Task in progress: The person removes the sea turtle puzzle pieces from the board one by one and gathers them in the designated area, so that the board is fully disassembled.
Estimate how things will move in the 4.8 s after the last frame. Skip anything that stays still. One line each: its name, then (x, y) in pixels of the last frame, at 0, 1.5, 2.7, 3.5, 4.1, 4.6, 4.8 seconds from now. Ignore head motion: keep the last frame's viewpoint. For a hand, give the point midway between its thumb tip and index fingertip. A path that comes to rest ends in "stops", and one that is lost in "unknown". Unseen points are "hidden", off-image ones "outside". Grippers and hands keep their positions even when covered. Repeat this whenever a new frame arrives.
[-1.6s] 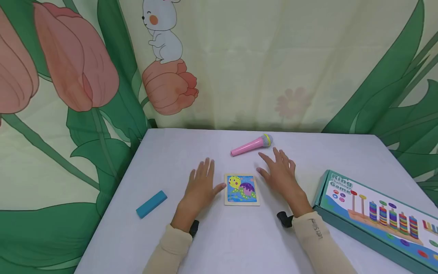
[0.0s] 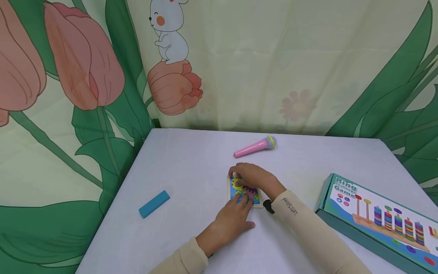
puzzle corner piece with yellow turtle face: (235, 180) (237, 180) (267, 172) (267, 173) hidden hidden hidden
right hand: (235, 183) (240, 181) (270, 170) (269, 171) (241, 185) stops

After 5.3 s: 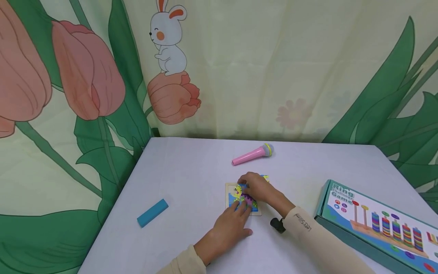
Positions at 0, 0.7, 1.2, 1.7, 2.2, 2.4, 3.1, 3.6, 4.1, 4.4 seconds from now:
blue and yellow puzzle edge piece: (242, 187) (242, 186) (276, 176) stops
blue puzzle corner piece with purple tip: (251, 189) (251, 189) (251, 189) (251, 189) (251, 189) (251, 189) (251, 187) (252, 185) (289, 178) (292, 178)
right hand: (243, 189) (245, 184) (279, 174) (281, 177) (272, 178) (255, 185) (250, 191) (255, 182) (291, 175) (295, 178)

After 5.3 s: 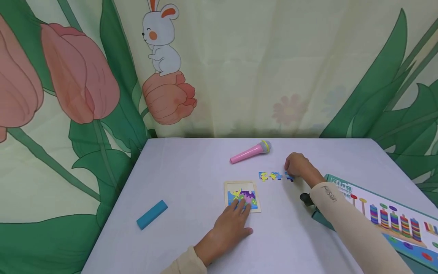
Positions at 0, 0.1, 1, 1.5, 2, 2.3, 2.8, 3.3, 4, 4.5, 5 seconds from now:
blue puzzle edge piece with turtle neck: (233, 196) (233, 196) (232, 195) (233, 193) (263, 185) (265, 187) (266, 188) hidden hidden (267, 188) (267, 188)
purple, green and yellow puzzle piece: (242, 195) (242, 195) (242, 195) (242, 195) (242, 195) (242, 195) (242, 195) (243, 195) (243, 192) (270, 182) (279, 187)
left hand: (254, 219) (254, 221) (256, 228) stops

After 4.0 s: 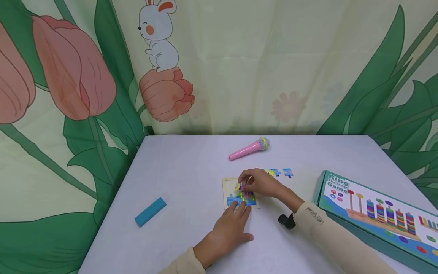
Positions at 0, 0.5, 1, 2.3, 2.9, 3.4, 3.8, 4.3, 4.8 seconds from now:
purple, green and yellow puzzle piece: (242, 189) (269, 179) (278, 183) hidden hidden (278, 184) stops
puzzle edge piece with purple shell: (249, 192) (249, 192) (249, 192) (249, 190) (251, 187) (284, 180) (291, 182) (292, 184) hidden
right hand: (243, 188) (271, 175) (281, 180) (250, 191) (255, 185) (286, 179) (294, 181) (294, 182) (282, 181)

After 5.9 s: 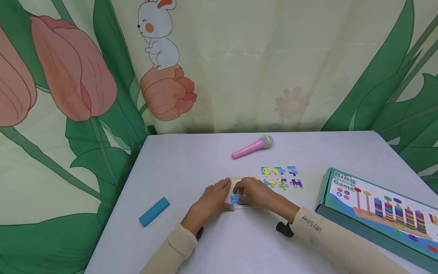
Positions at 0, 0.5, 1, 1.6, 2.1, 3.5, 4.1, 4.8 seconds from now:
blue puzzle corner piece with water pattern: (235, 200) (235, 199) (247, 190) (273, 197) stops
blue and green puzzle edge piece: (245, 200) (245, 200) (245, 200) (245, 200) (245, 200) (262, 188) (288, 198) (287, 199)
right hand: (238, 199) (238, 198) (251, 188) (276, 195) (272, 195) (268, 188) (293, 195) unknown

